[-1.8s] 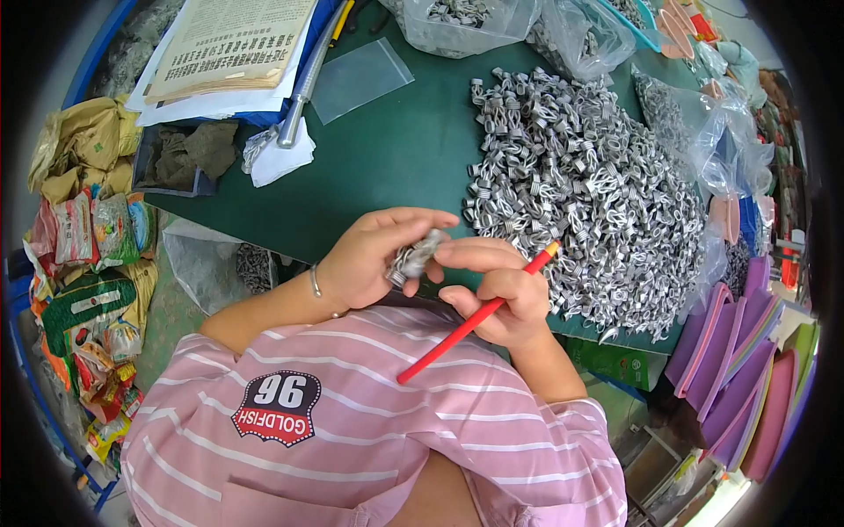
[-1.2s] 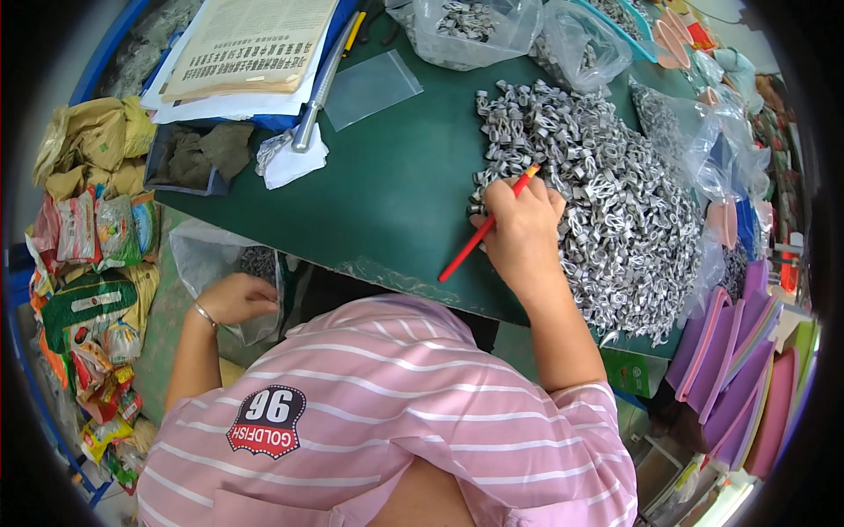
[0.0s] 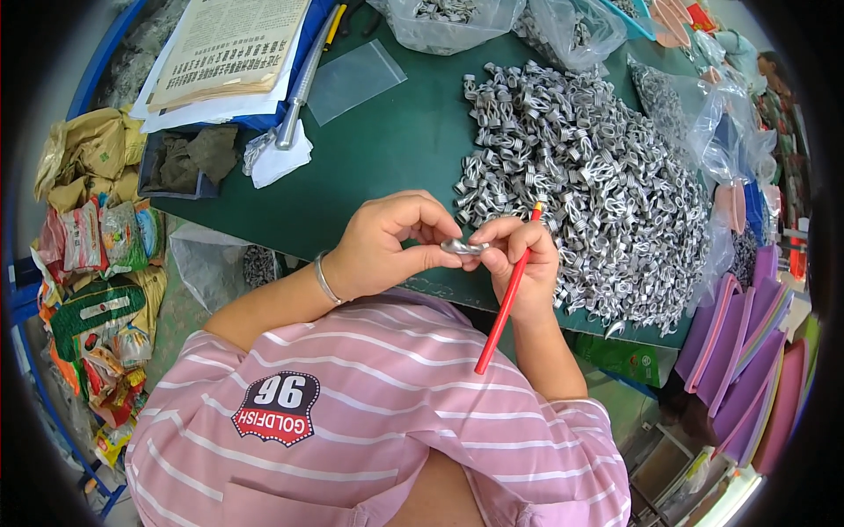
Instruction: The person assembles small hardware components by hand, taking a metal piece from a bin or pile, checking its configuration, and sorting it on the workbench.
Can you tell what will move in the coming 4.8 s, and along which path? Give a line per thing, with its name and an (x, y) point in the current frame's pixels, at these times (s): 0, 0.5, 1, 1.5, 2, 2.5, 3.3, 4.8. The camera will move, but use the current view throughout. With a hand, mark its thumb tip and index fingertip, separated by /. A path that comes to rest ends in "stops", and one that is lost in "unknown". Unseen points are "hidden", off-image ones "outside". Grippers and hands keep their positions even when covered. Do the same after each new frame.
red pencil: (510, 290) (500, 303) (495, 261) (540, 312) (523, 345) (503, 343) (542, 269) (518, 315)
silver metal piece: hidden hidden hidden (490, 257) (470, 284) (481, 287) hidden hidden
left hand: (451, 258)/(452, 234) (443, 227)/(466, 221) (443, 236)/(453, 224) (316, 378)/(312, 376) unknown
right hand: (485, 251)/(510, 255) (471, 267)/(518, 272) (482, 242)/(498, 243) (519, 256)/(536, 265) (503, 286)/(518, 293) (486, 306)/(520, 305) (547, 258)/(552, 258) (505, 288)/(535, 294)

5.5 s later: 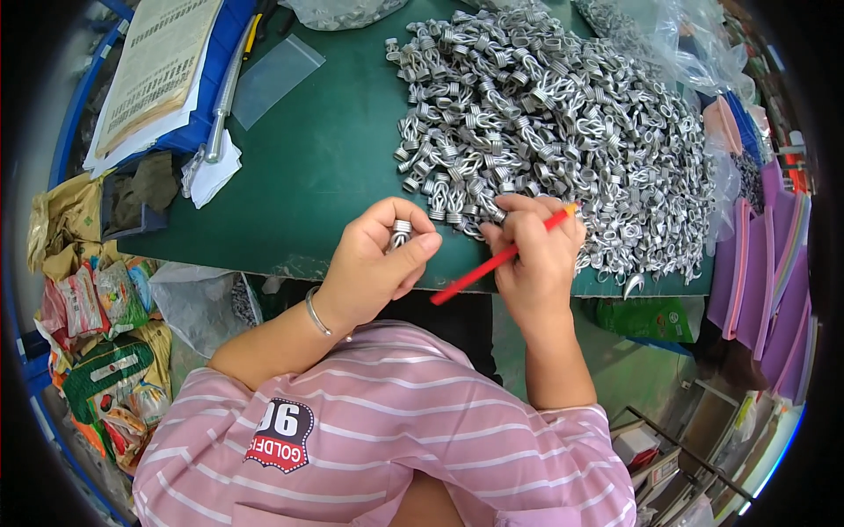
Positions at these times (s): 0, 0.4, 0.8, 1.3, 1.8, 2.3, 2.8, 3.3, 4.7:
red pencil: (505, 254) (510, 304) (503, 326) (476, 245) (489, 299) (487, 298) (471, 321) (487, 211) (443, 330)
silver metal piece: (400, 236) (414, 244) (409, 283) hidden hidden hidden hidden hidden hidden
silver metal piece: hidden (463, 246) (448, 256) hidden hidden hidden hidden hidden hidden
silver metal piece: hidden hidden hidden hidden (442, 243) (451, 254) (395, 272) (376, 252) hidden
silver metal piece: hidden hidden hidden hidden hidden hidden hidden (474, 183) (425, 292)
left hand: (430, 236)/(428, 228) (455, 257)/(458, 235) (426, 238)/(450, 222) (224, 320)/(216, 310) (407, 259)/(412, 233) (421, 259)/(435, 238) (398, 217)/(426, 235) (388, 198)/(412, 206) (403, 265)/(422, 283)
right hand: (497, 229)/(516, 233) (483, 255)/(513, 263) (460, 305)/(521, 297) (461, 225)/(478, 218) (460, 260)/(499, 270) (460, 264)/(501, 264) (435, 273)/(477, 282) (467, 187)/(483, 181) (402, 295)/(453, 310)

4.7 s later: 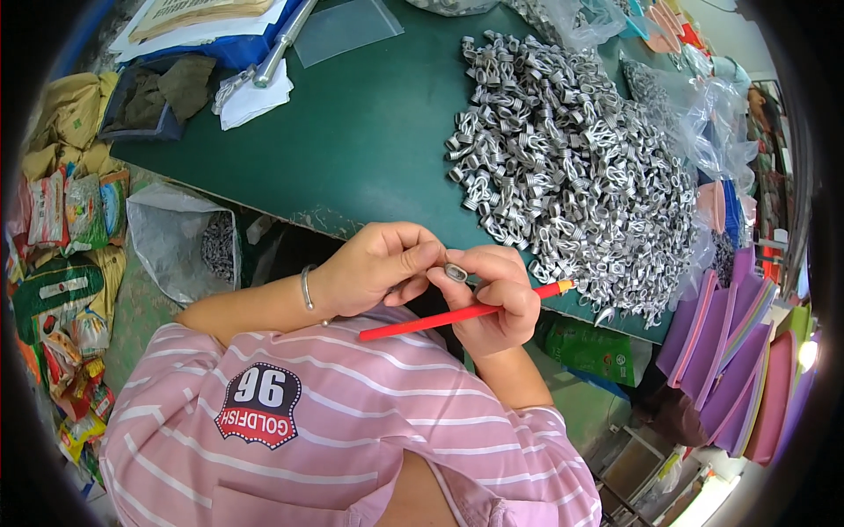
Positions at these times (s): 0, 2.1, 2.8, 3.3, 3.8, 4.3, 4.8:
red pencil: (466, 312) (722, 144) (640, 60) (661, 97) (657, 82) (675, 111) (676, 121)
clear plastic bag of metal parts: (686, 116) (699, 110) (646, 103) (642, 107) (642, 98) (645, 109) (658, 101)
right hand: (430, 273)/(481, 296) (735, 134)/(745, 139) (635, 63)/(644, 66) (649, 98)/(668, 98) (650, 89)/(662, 78) (667, 110)/(676, 119) (676, 96)/(677, 99)

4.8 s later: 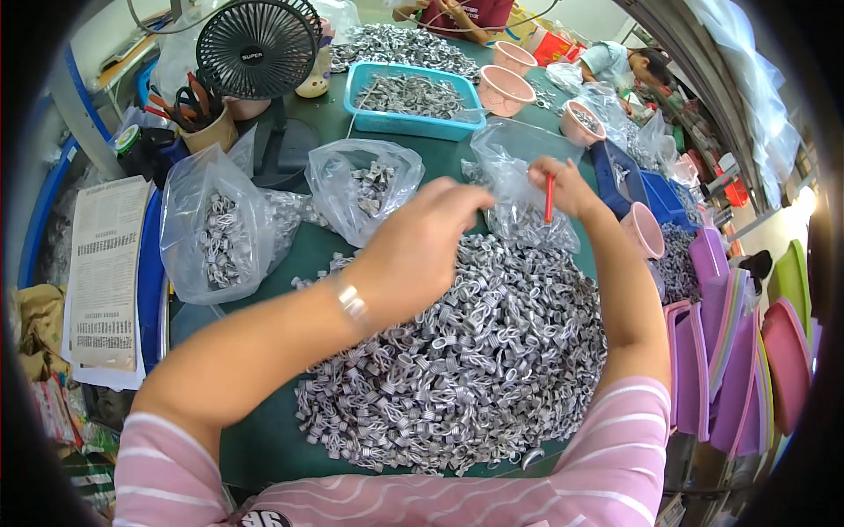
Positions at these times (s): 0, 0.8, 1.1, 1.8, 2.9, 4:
red pencil: (549, 196) (561, 176) (552, 177) (543, 362) (413, 499) (408, 480)
clear plastic bag of metal parts: (522, 184) (521, 202) (523, 204) (526, 183) stops
left hand: (456, 220)/(486, 203) (469, 170)/(482, 162) (481, 161)/(491, 141) (386, 343)/(393, 334) (353, 482)/(353, 467) (199, 489)/(185, 467)
right hand: (536, 168)/(540, 168) (550, 180)/(553, 189) (552, 168)/(558, 169) (532, 338)/(546, 326) (380, 473)/(403, 462) (402, 460)/(397, 462)

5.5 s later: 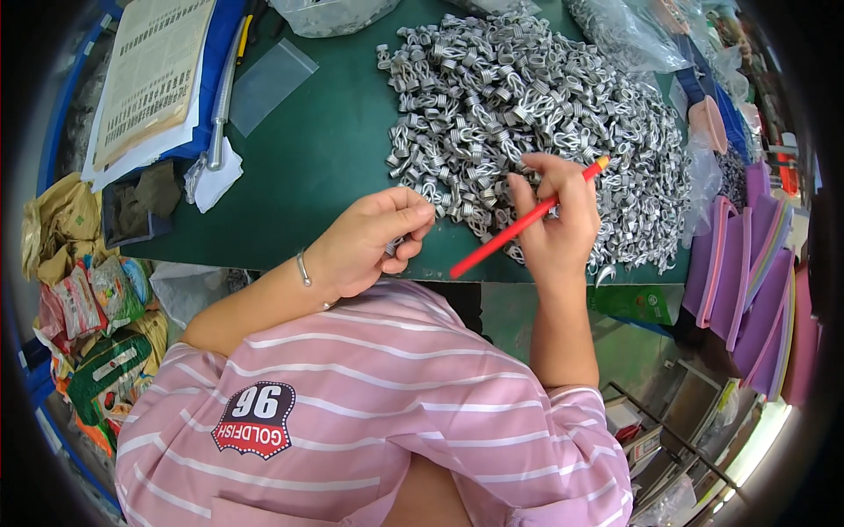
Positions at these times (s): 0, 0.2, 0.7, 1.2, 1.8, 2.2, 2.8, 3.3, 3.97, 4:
red pencil: (530, 217) (528, 191) (497, 258) (484, 259) (513, 226) (494, 242) (511, 175) (507, 184) (487, 247) (484, 246)
silver metal piece: (394, 244) (415, 215) (409, 210) (403, 217) hidden hidden hidden hidden hidden hidden
silver metal piece: hidden (511, 144) (457, 209) (452, 200) hidden hidden hidden hidden hidden hidden
silver metal piece: hidden hidden hidden hidden (454, 165) (464, 182) hidden hidden hidden hidden
left hand: (425, 204)/(430, 220) (441, 218)/(441, 221) (439, 220)/(453, 198) (421, 171)/(445, 178) (436, 169)/(440, 152) (447, 197)/(453, 171) (279, 241)/(280, 235) (248, 319)/(245, 310) (402, 206)/(409, 176) (402, 208)/(408, 178)
right hand: (522, 178)/(544, 188) (522, 162)/(542, 164) (472, 215)/(504, 217) (459, 209)/(493, 228) (489, 160)/(513, 172) (467, 200)/(511, 201) (506, 149)/(525, 150) (502, 146)/(525, 163) (457, 199)/(487, 199) (457, 199)/(485, 198)

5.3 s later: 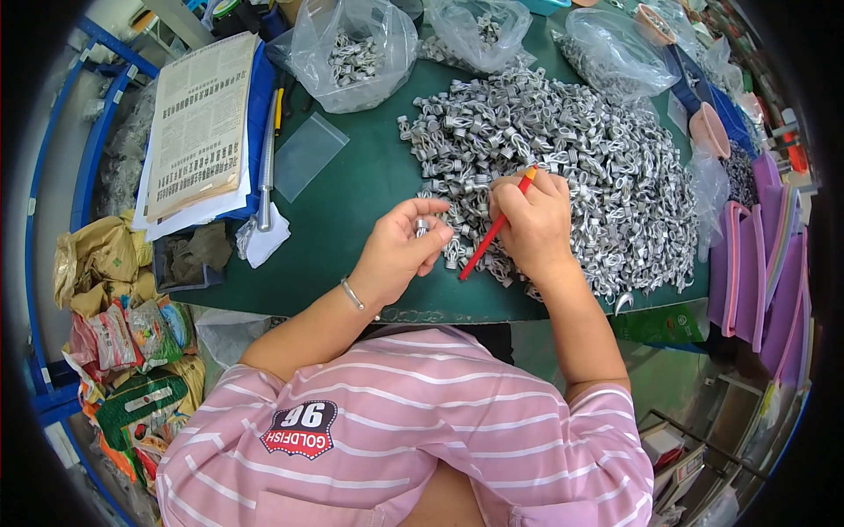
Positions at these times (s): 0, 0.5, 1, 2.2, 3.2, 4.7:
red pencil: (497, 224) (494, 287) (493, 301) (496, 308) (489, 286) (489, 292)
silver metal piece: (422, 228) (413, 253) (419, 254) (412, 250) (416, 247) hidden
left hand: (448, 229)/(446, 209) (444, 250)/(449, 228) (447, 255)/(456, 240) (445, 259)/(453, 242) (445, 253)/(447, 242) (343, 356)/(340, 352)
right hand: (503, 205)/(503, 203) (477, 246)/(502, 250) (462, 276)/(512, 273) (465, 279)/(513, 278) (476, 254)/(495, 257) (487, 262)/(497, 267)

